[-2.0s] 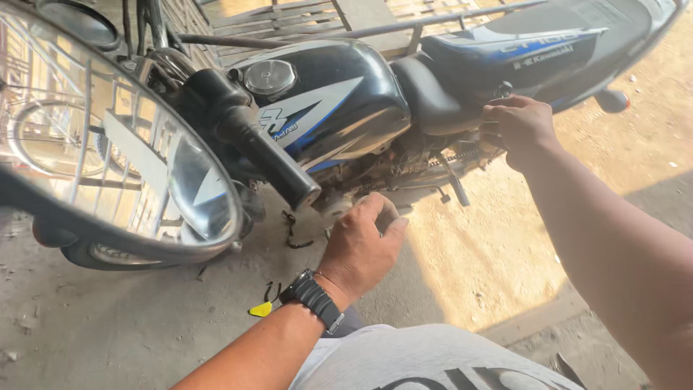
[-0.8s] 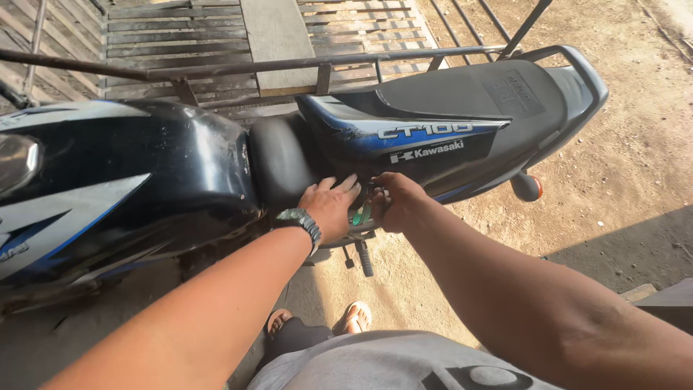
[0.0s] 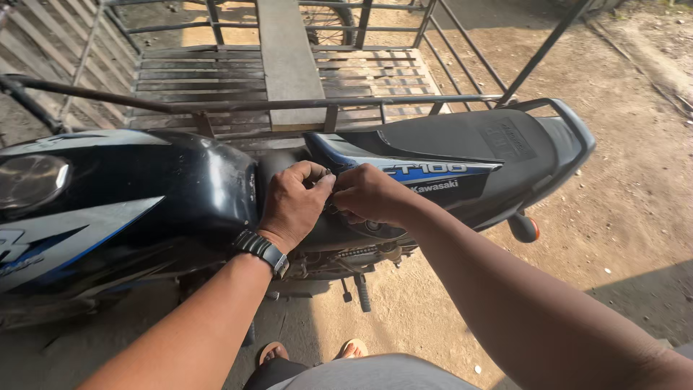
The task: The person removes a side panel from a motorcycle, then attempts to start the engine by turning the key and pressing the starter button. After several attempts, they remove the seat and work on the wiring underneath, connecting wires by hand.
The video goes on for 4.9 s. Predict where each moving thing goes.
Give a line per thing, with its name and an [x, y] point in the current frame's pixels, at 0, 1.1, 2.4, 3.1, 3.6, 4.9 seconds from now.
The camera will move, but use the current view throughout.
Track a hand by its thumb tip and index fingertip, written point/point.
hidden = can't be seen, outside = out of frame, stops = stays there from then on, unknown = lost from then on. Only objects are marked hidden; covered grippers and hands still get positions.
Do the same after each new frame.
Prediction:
bunch of keys with green tag: [329, 180] outside outside outside outside outside
black and blue Kawasaki CT100 side panel: [409, 182] hidden hidden hidden hidden [474, 143]
left hand: [331, 177]/[328, 181] outside outside outside outside [410, 152]/[376, 173]
right hand: [332, 198]/[338, 206] outside outside outside outside [429, 147]/[435, 132]

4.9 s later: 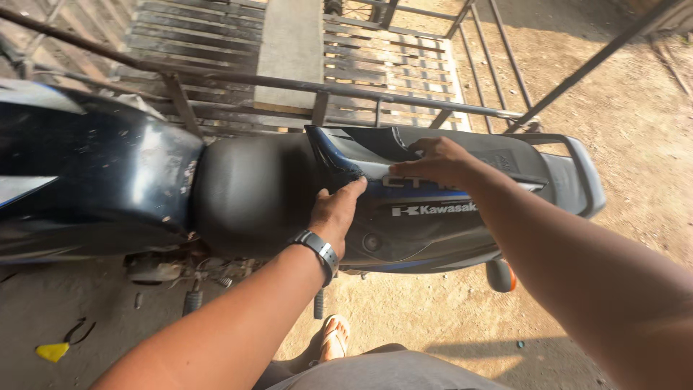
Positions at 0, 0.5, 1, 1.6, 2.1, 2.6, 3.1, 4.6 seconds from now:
black and blue Kawasaki CT100 side panel: [417, 198] [512, 175] [278, 226] [278, 226] [278, 226] [278, 226] hidden [492, 162]
left hand: [363, 179]/[330, 190] [474, 178]/[423, 174] [366, 175]/[351, 171] outside outside outside outside [256, 244]/[260, 241]
right hand: [394, 173]/[413, 154] [486, 152]/[499, 152] [370, 127]/[381, 100] [73, 157]/[69, 141] outside outside outside [463, 109]/[486, 130]

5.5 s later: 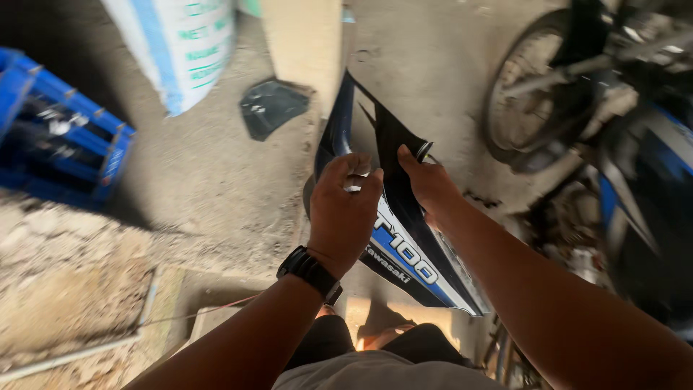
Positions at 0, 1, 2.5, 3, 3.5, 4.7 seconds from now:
black and blue Kawasaki CT100 side panel: [395, 222] [242, 199] [281, 191] stops
left hand: [376, 174]/[367, 160] [262, 210]/[260, 211] unknown
right hand: [401, 145]/[394, 172] [255, 174]/[269, 179] unknown

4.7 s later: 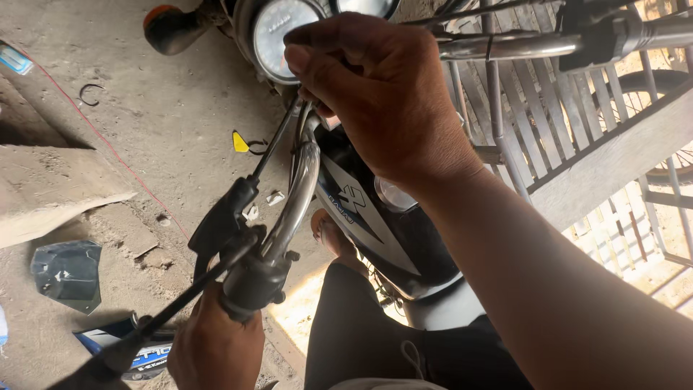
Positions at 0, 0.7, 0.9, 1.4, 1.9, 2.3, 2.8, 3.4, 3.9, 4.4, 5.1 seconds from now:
left hand: [256, 309]/[233, 293] [239, 279]/[235, 283] [234, 279]/[211, 273] [304, 254]/[235, 280] [326, 230]/[271, 210] [300, 230]/[258, 213] [315, 234]/[271, 222] [321, 231]/[268, 218] [321, 231]/[269, 216] [300, 236]/[270, 265] [302, 228]/[273, 251]
right hand: [297, 56]/[288, 55] [360, 180]/[343, 163] [430, 226]/[412, 211] [512, 236]/[493, 209] [518, 208]/[503, 157] [512, 164]/[506, 121] [577, 43]/[585, 18] [586, 60]/[586, 36] [590, 53]/[593, 31] [583, 32]/outside [573, 9]/outside

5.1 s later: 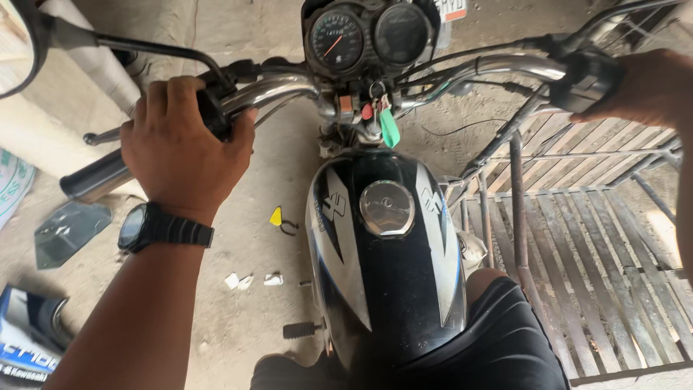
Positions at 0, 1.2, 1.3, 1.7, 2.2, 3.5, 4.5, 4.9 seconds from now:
left hand: [240, 115]/[199, 93] [240, 115]/[197, 96] [236, 113]/[187, 98] [296, 117]/[268, 96] [384, 78]/[373, 73] [172, 106]/[167, 116] [354, 153]/[344, 104] [306, 127]/[296, 108]
right hand: [575, 131]/[604, 93] [591, 127]/[601, 95] [592, 129]/[604, 98] [585, 124]/[602, 95] [577, 114]/[594, 91] [580, 120]/[592, 85] [576, 116]/[595, 96] [579, 121]/[599, 104]

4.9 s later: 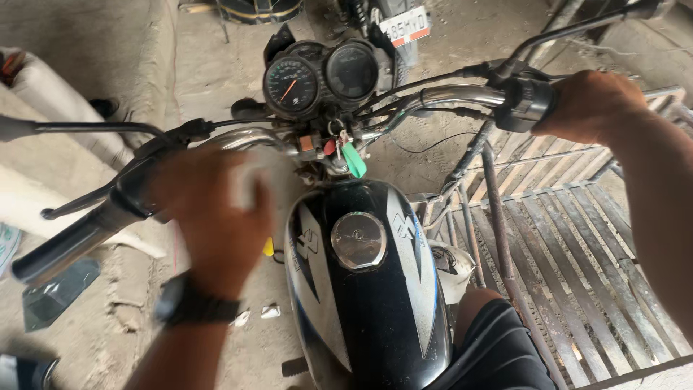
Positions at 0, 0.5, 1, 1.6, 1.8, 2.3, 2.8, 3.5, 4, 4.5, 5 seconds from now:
left hand: [257, 179]/[242, 164] [157, 187]/[125, 198] [161, 179]/[112, 166] [351, 209]/[320, 174] [329, 231]/[303, 208] [345, 213]/[332, 202] [304, 146]/[305, 145] [299, 138]/[301, 141] stops
right hand: [533, 133]/[551, 114] [515, 137]/[547, 107] [543, 134]/[565, 116] [341, 243]/[343, 205] [339, 273]/[336, 236] [358, 253]/[354, 222] [375, 234]/[373, 212] [372, 237]/[370, 212] [373, 242]/[371, 214] [374, 248]/[372, 222] [381, 246]/[378, 220]

